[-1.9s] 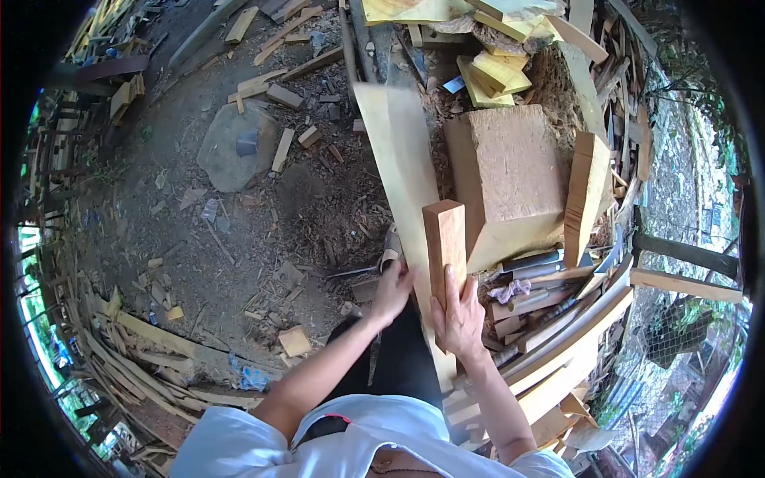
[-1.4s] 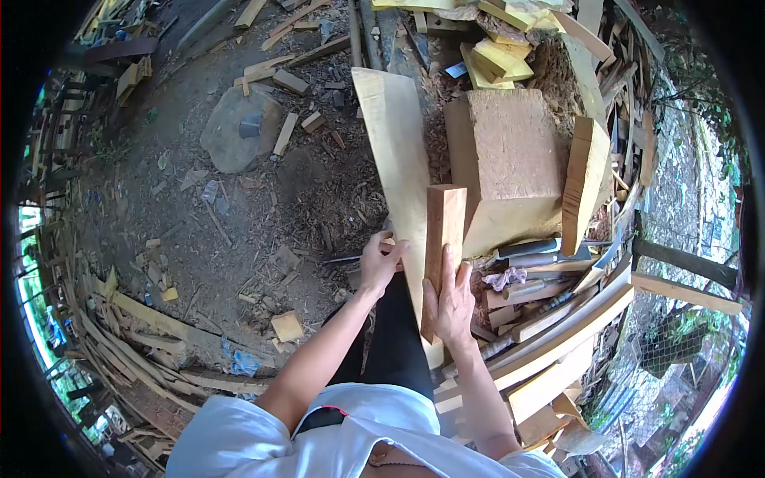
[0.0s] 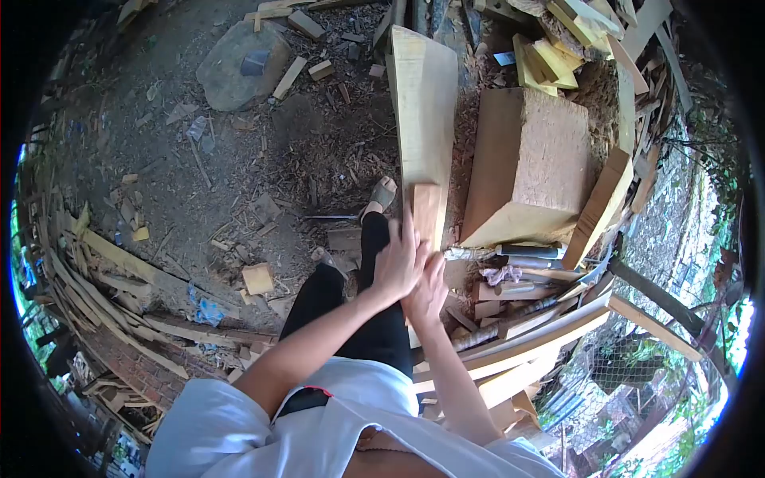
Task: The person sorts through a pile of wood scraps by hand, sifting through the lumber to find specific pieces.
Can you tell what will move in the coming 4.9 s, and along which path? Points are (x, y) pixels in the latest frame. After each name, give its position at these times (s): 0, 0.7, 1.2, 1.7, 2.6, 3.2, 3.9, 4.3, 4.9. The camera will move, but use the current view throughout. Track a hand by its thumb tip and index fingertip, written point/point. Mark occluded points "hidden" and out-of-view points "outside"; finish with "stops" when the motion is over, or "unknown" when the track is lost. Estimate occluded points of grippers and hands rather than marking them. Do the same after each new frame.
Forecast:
long pale tapered plank: (424, 149) (424, 149) (424, 149) (424, 149) (424, 149) (424, 149) (424, 214) (436, 215) (453, 285)
reddish rectangular wooden block: (426, 239) (445, 111) (425, 162) (440, 137) (425, 122) (454, 348) (507, 397) (514, 377) (502, 382)
left hand: (428, 245)/(402, 206) (454, 87)/(431, 53) (429, 163)/(403, 124) (442, 131)/(418, 92) (442, 119)/(427, 92) (406, 257)/(400, 227) (421, 238)/(415, 224) (428, 249)/(418, 229) (426, 277)/(415, 259)
right hand: (407, 268)/(427, 244) (425, 127)/(439, 112) (414, 197)/(426, 169) (423, 174)/(439, 139) (407, 136)/(423, 118) (424, 352)/(462, 342) (500, 390)/(525, 401) (502, 371)/(523, 375) (401, 384)/(406, 358)

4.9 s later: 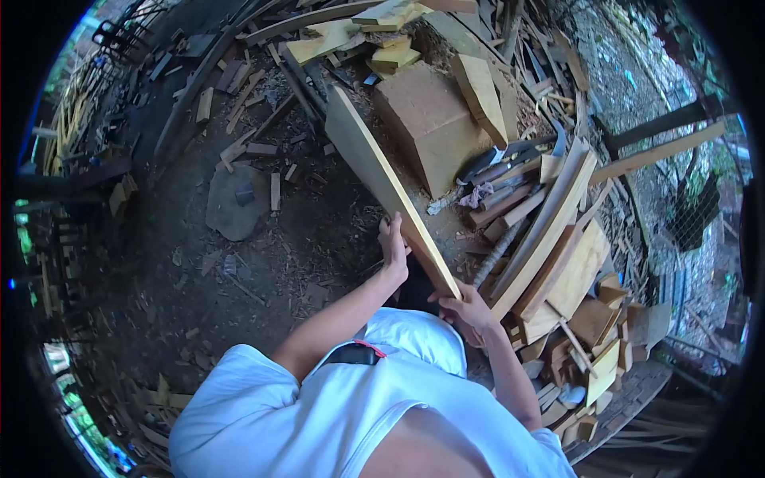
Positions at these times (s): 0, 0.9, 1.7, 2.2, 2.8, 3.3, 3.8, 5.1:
long pale tapered plank: (382, 185) (394, 183) (378, 176) (344, 123) stops
reddish rectangular wooden block: (547, 271) (547, 271) (432, 205) (391, 182) (343, 115) (354, 150) (362, 139) (375, 141)
left hand: (401, 216)/(397, 218) (391, 194)/(382, 193) (397, 227)/(396, 221) (398, 190)/(372, 179) (348, 115)/(332, 117) (362, 163)/(344, 155) (368, 152)/(352, 149) (376, 151)/(356, 138)
right hand: (442, 303)/(434, 283) (471, 242)/(476, 227) (435, 233)/(449, 219) (401, 205)/(402, 192) (355, 138)/(350, 105) (370, 174)/(359, 147) (373, 164)/(367, 137) (387, 176)/(381, 146)

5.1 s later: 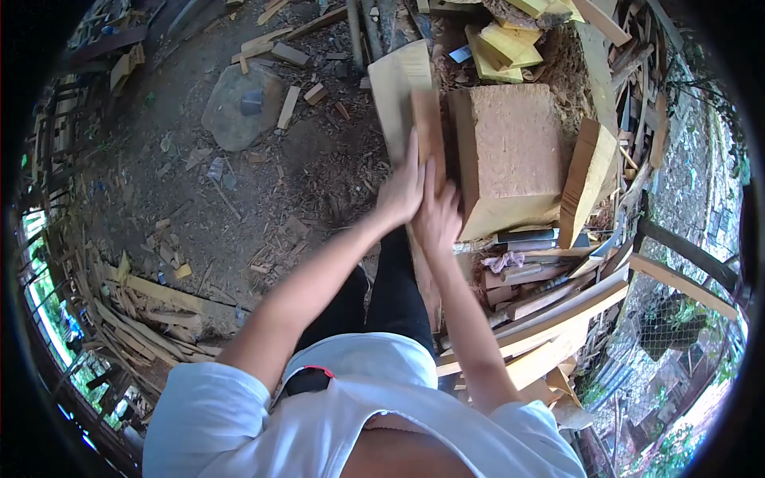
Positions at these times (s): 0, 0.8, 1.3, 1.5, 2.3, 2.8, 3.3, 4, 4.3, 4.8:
reddish rectangular wooden block: (429, 149) (414, 81) (398, 128) (388, 59) (423, 96) (433, 183) (418, 76) (416, 170) (400, 74) (426, 209)
left hand: (425, 165)/(407, 131) (407, 89)/(391, 65) (397, 152)/(379, 127) (384, 73)/(367, 61) (418, 116)/(404, 95) (428, 205)/(412, 179) (414, 91)/(405, 75) (415, 199)/(399, 180) (397, 91)/(382, 72) (423, 241)/(410, 214)
right hand: (422, 200)/(433, 162) (410, 129)/(418, 87) (409, 184)/(404, 145) (392, 111)/(390, 70) (413, 156)/(426, 110) (427, 236)/(436, 199) (407, 124)/(420, 84) (420, 227)/(422, 188) (401, 121)/(403, 81) (428, 262)/(431, 227)

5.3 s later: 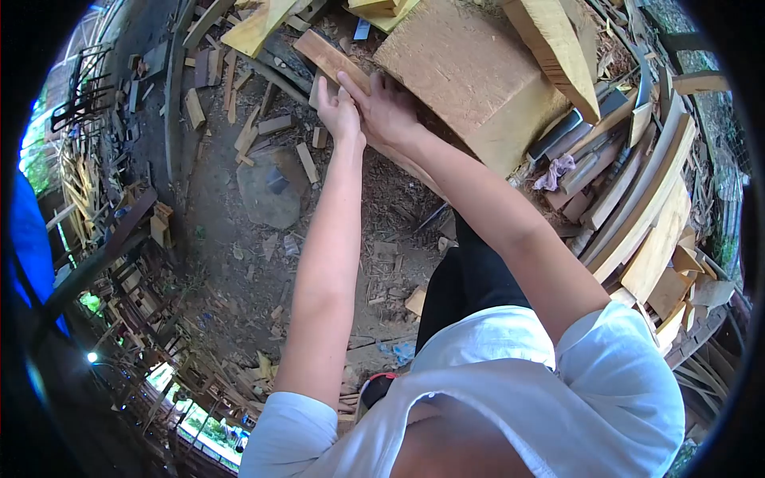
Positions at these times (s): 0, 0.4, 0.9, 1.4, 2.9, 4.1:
reddish rectangular wooden block: (341, 69) (442, 174) (337, 71) (440, 180) (332, 67) (343, 75)
left hand: (345, 85)/(325, 78) (457, 205)/(433, 187) (345, 89)/(321, 83) (455, 210)/(431, 194) (341, 82)/(327, 71) (350, 89)/(335, 79)
right hand: (362, 112)/(342, 73) (474, 221)/(454, 190) (360, 119)/(340, 82) (476, 223)/(449, 197) (354, 122)/(334, 79) (361, 112)/(342, 79)

